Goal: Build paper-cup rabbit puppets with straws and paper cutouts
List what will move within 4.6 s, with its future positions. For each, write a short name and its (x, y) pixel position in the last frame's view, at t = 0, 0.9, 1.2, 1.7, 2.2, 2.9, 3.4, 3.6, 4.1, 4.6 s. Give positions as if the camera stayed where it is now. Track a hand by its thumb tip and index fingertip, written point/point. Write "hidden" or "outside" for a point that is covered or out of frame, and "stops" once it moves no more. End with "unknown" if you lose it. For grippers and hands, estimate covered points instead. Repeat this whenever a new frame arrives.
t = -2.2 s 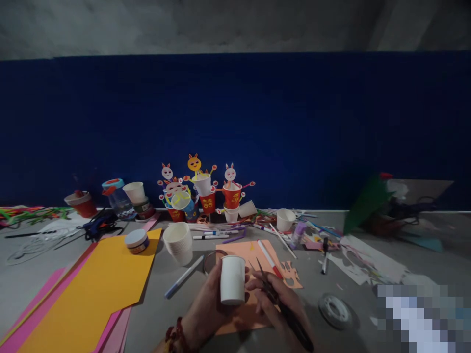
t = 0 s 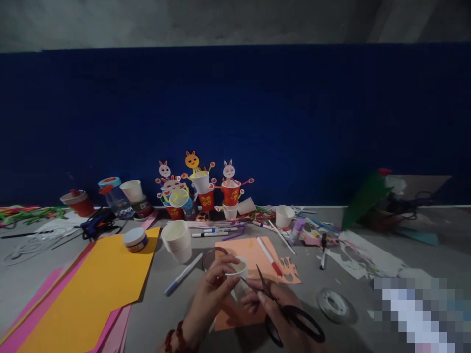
white paper cup with holes: (237, 277) (236, 274) (236, 274) (234, 273) (232, 267) (232, 265) (235, 269) (237, 271) (238, 274) (242, 261)
black-handled scissors: (278, 309) (278, 301) (277, 300) (275, 303) (275, 296) (276, 294) (274, 294) (273, 294) (273, 314) (280, 306)
left hand: (238, 275)/(236, 283) (237, 276)/(240, 276) (237, 276)/(240, 276) (235, 279)/(239, 278) (236, 275)/(240, 277) (238, 278)/(246, 276) (236, 278)/(243, 270) (234, 278)/(238, 277) (234, 279)/(239, 279) (236, 278)/(241, 280)
right hand: (258, 289)/(244, 283) (260, 284)/(247, 280) (260, 282)/(247, 279) (256, 290)/(240, 284) (262, 277)/(248, 277) (258, 277)/(250, 280) unknown

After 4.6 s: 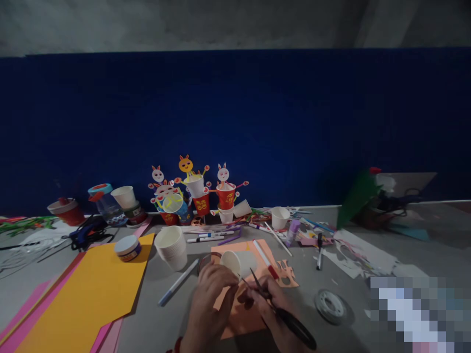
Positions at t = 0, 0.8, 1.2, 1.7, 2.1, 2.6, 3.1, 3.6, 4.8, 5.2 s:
white paper cup with holes: (238, 266) (240, 265) (240, 262) (241, 266) (241, 263) (235, 274) (235, 274) (231, 277) (241, 282) (234, 277)
black-handled scissors: (277, 312) (275, 314) (274, 303) (264, 320) (273, 307) (273, 311) (275, 300) (274, 300) (280, 293) (284, 299)
left hand: (233, 284)/(238, 286) (238, 283)/(237, 292) (242, 287)/(241, 296) (239, 287)/(237, 298) (242, 286)/(240, 297) (236, 286)/(233, 260) (237, 289)/(221, 259) (239, 289)/(221, 264) (241, 293)/(239, 266) (233, 284)/(231, 262)
right hand: (252, 287)/(248, 296) (249, 290)/(246, 301) (254, 285)/(247, 294) (247, 299)/(245, 308) (252, 287)/(247, 294) (251, 296)/(245, 302) (258, 283)/(251, 296) (260, 281)/(255, 266) (261, 273)/(252, 276) (267, 279)/(257, 269)

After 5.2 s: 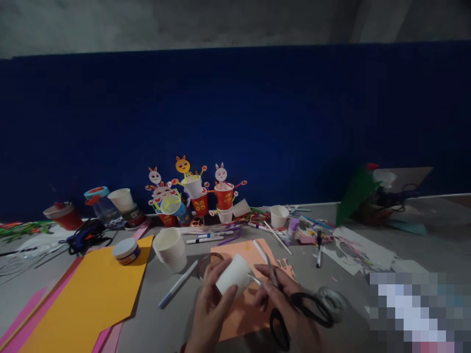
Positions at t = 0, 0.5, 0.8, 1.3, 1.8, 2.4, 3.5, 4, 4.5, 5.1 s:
white paper cup with holes: (234, 278) (237, 281) (240, 278) (237, 286) (242, 298) (237, 294) (235, 282) stops
black-handled scissors: (284, 299) (287, 294) (287, 298) (289, 303) (286, 305) (282, 308) (283, 322) (279, 322) (278, 316) (276, 308)
left hand: (233, 285)/(230, 263) (226, 281)/(229, 266) (225, 280)/(232, 263) (219, 275)/(230, 266) (226, 277)/(238, 270) (236, 298)/(238, 301) (234, 289)/(236, 291) (234, 291)/(237, 295) (233, 289)/(236, 290) (235, 286)/(240, 284)
right hand: (267, 279)/(257, 269) (265, 270)/(255, 270) (260, 280)/(255, 275) (261, 285)/(254, 274) (253, 289)/(252, 286) (255, 291)/(247, 277) (253, 300)/(241, 295) (251, 304)/(239, 303) unknown

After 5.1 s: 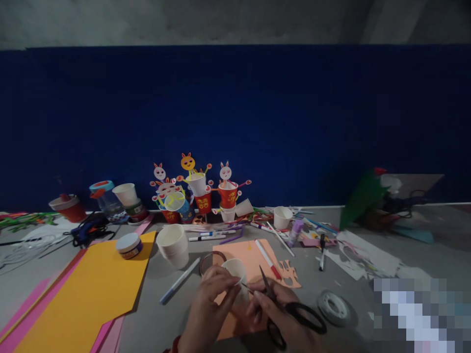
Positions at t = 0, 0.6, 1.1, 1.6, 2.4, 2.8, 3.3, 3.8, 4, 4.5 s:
white paper cup with holes: (237, 283) (232, 272) (230, 270) (230, 270) (236, 276) (231, 270) (238, 267) (243, 263) (242, 262) (245, 270)
black-handled scissors: (279, 309) (278, 312) (275, 303) (276, 313) (277, 314) (276, 303) (279, 315) (279, 316) (279, 306) (269, 321)
left hand: (237, 285)/(243, 284) (235, 285)/(242, 291) (234, 284)/(241, 287) (235, 285)/(241, 291) (234, 285)/(240, 283) (234, 286)/(245, 292) (237, 287)/(241, 288) (235, 287)/(240, 291) (238, 287)/(241, 296) (239, 286)/(237, 296)
right hand: (256, 292)/(245, 292) (256, 292)/(247, 297) (256, 286)/(247, 289) (253, 289)/(243, 292) (253, 292)/(249, 294) (257, 286)/(252, 289) (251, 290)/(248, 292) (251, 290)/(248, 297) (258, 286)/(254, 291) (248, 304)/(244, 311)

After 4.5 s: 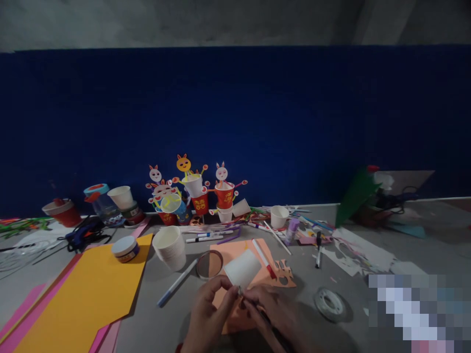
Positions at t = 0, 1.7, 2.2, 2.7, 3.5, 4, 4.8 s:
white paper cup with holes: (242, 270) (279, 241) (286, 242) (246, 277) (236, 282) (238, 280) (241, 271)
black-handled scissors: (266, 321) (311, 278) (321, 271) (292, 290) (285, 304) (280, 312) (279, 306)
left hand: (235, 286)/(234, 297) (240, 281)/(241, 269) unknown
right hand: (245, 304)/(241, 311) (292, 250)/(288, 257) (310, 244)/(303, 256) (272, 266)/(268, 280) unknown

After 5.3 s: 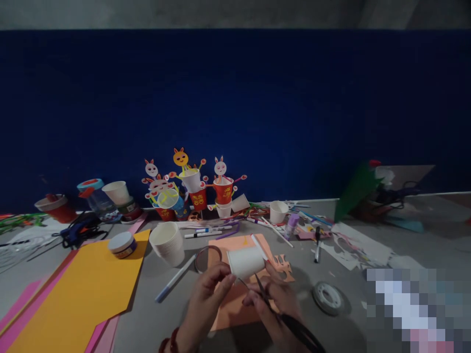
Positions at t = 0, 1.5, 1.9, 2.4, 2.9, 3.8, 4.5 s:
white paper cup with holes: (246, 262) (234, 272) (233, 271) (232, 274) (231, 275) (231, 278) (227, 285)
black-handled scissors: (277, 315) (273, 317) (278, 310) (280, 308) (281, 306) (277, 296) hidden
left hand: (235, 276)/(234, 282) (236, 280)/(234, 251) (235, 286)/(227, 253) (236, 287)/(223, 255) (239, 290)/(224, 259) (238, 290)/(230, 261) (231, 296)/(230, 263)
right hand: (253, 291)/(243, 296) (249, 296)/(245, 287) (255, 286)/(251, 282) (257, 282)/(254, 280) (258, 280)/(254, 280) (257, 277)/(257, 285) unknown

